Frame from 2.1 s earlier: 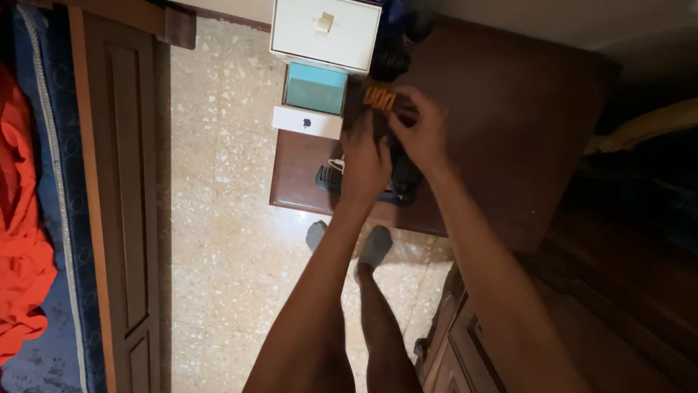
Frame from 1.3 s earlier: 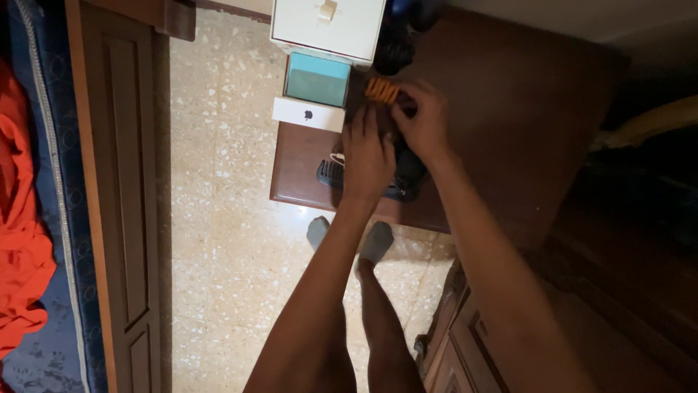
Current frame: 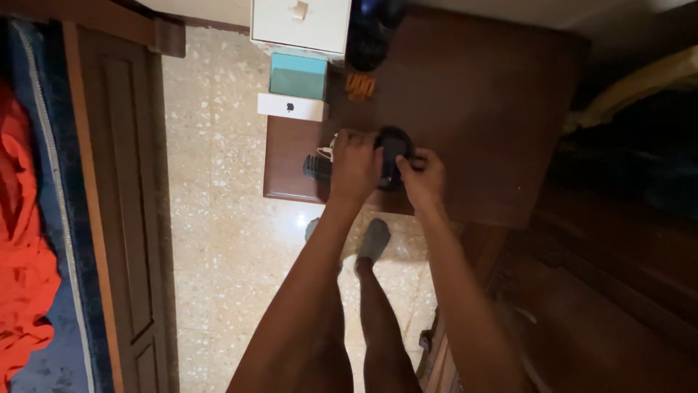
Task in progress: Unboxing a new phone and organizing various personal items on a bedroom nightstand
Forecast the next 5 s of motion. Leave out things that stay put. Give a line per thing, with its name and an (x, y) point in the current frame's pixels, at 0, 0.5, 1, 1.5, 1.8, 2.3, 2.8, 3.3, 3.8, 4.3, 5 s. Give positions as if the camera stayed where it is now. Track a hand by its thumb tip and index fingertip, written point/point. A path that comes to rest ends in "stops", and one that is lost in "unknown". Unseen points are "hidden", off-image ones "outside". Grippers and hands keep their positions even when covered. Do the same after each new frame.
black charger with coiled cable: (393, 153) (390, 128) (379, 125) (379, 122) (412, 111) (439, 63) (426, 39) stops
white charger with coiled cable: (330, 150) (321, 155) (351, 151) (354, 149) (373, 143) (396, 129) (395, 129) (390, 128) (407, 110) (421, 84) (419, 84)
left hand: (382, 148)/(376, 134) (376, 148)/(368, 128) (348, 174)/(346, 132) (345, 165)/(349, 132) (361, 159)/(369, 128) (380, 140)/(393, 111) (375, 139)/(391, 111) (373, 141)/(367, 116) (397, 117)/(394, 99) (411, 93)/(409, 73) (386, 130)/(392, 116)
right hand: (399, 155)/(416, 152) (400, 130)/(411, 117) (378, 146)/(395, 104) (386, 139)/(391, 99) (416, 127)/(426, 90) (442, 81)/(450, 39) (429, 63)/(436, 16) (432, 120)/(437, 104) (427, 118)/(428, 106) (436, 93)/(442, 80) (442, 104)/(462, 90)

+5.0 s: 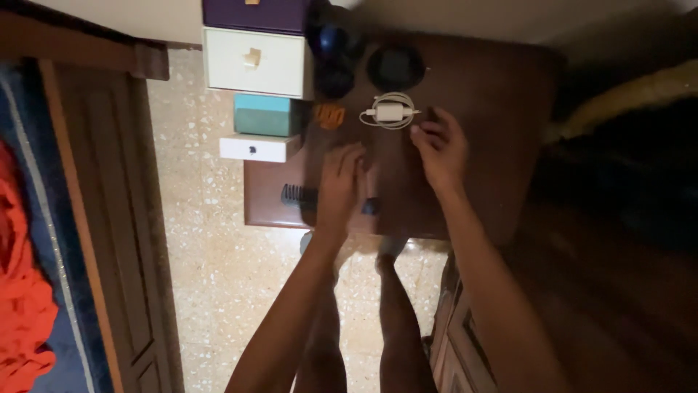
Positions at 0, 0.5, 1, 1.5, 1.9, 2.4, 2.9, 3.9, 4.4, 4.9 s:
black wide-tooth comb: (325, 201) (318, 206) (330, 202) (372, 173) (366, 153) (366, 151) (364, 149) (361, 157) stops
left hand: (357, 160)/(362, 147) (300, 210)/(294, 190) (299, 209)/(299, 208) (339, 182)/(341, 158) (340, 166)/(343, 138) (331, 167)/(339, 139) (325, 169)/(332, 151) (331, 192)/(329, 180) (292, 364)/(271, 335) outside
right hand: (416, 128)/(436, 112) (354, 216)/(353, 202) (366, 209)/(363, 201) (400, 180)/(396, 167) (396, 159)/(390, 149) (393, 156)/(388, 146) (394, 154)/(390, 145) (396, 176)/(400, 157) (399, 327)/(418, 292) outside

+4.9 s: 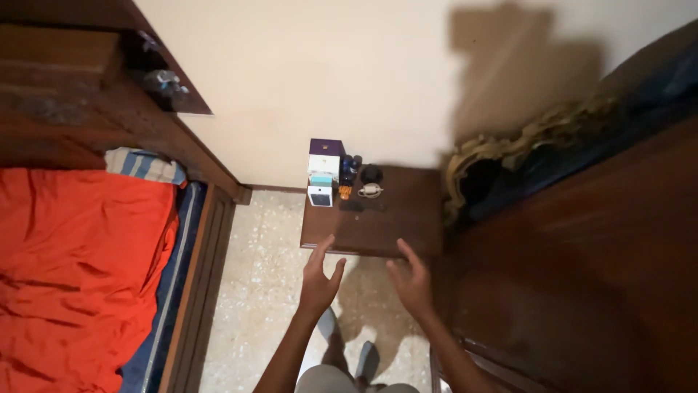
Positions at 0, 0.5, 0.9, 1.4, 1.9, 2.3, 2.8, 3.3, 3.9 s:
left hand: (344, 259)/(333, 238) (352, 322)/(340, 290) (328, 345)/(316, 313) (286, 374)/(264, 344) outside outside outside outside outside
right hand: (389, 264)/(399, 242) (404, 315)/(418, 289) (396, 336)/(410, 308) (353, 342)/(355, 312) outside/(253, 366) outside outside outside outside

